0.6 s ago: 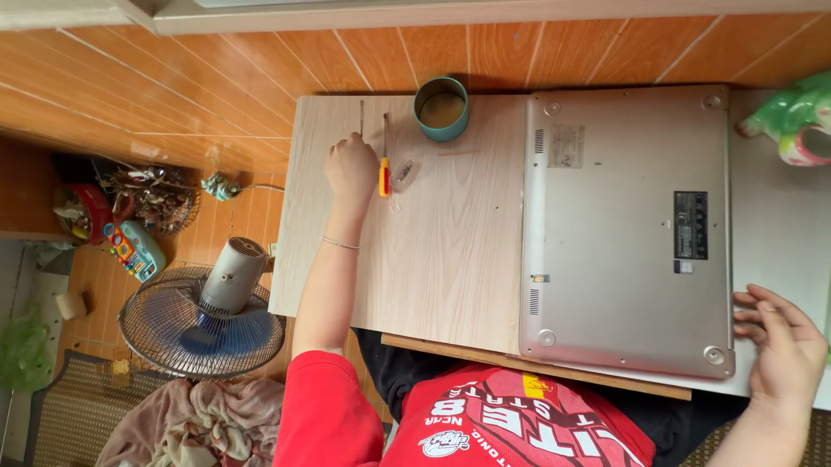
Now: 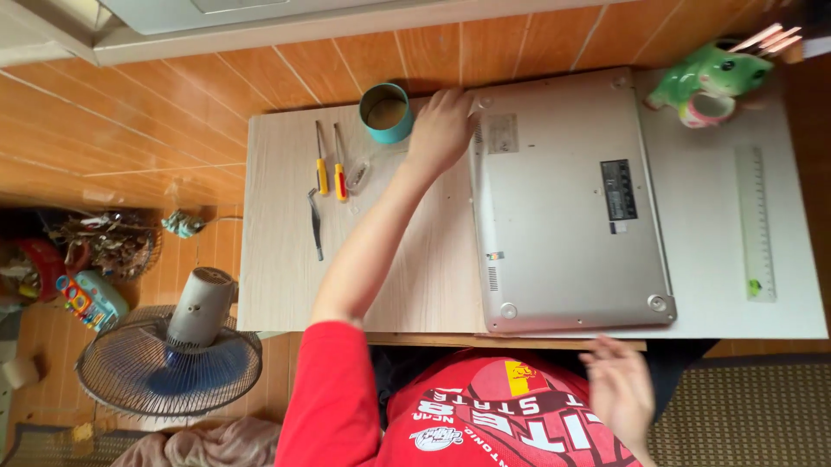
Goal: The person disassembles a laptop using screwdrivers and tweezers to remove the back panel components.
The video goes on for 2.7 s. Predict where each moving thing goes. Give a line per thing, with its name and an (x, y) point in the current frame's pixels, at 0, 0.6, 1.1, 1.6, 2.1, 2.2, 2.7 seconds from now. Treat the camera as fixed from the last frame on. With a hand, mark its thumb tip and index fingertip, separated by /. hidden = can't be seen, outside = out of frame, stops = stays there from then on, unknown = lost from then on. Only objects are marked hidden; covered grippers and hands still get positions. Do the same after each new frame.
silver laptop: (571, 205) (575, 230) (552, 272) (524, 241) (519, 236) stops
left hand: (473, 116)/(467, 101) (483, 132)/(474, 130) (419, 247)/(404, 247) (407, 289)/(384, 269) (402, 284)/(384, 267) (402, 284)/(384, 267) (412, 294)/(407, 278)
right hand: (606, 363)/(607, 337) (601, 350)/(578, 372) (639, 341)/(649, 379) (633, 255)/(662, 284) (650, 287)/(688, 275) (656, 288)/(693, 275) (681, 282)/(685, 281)

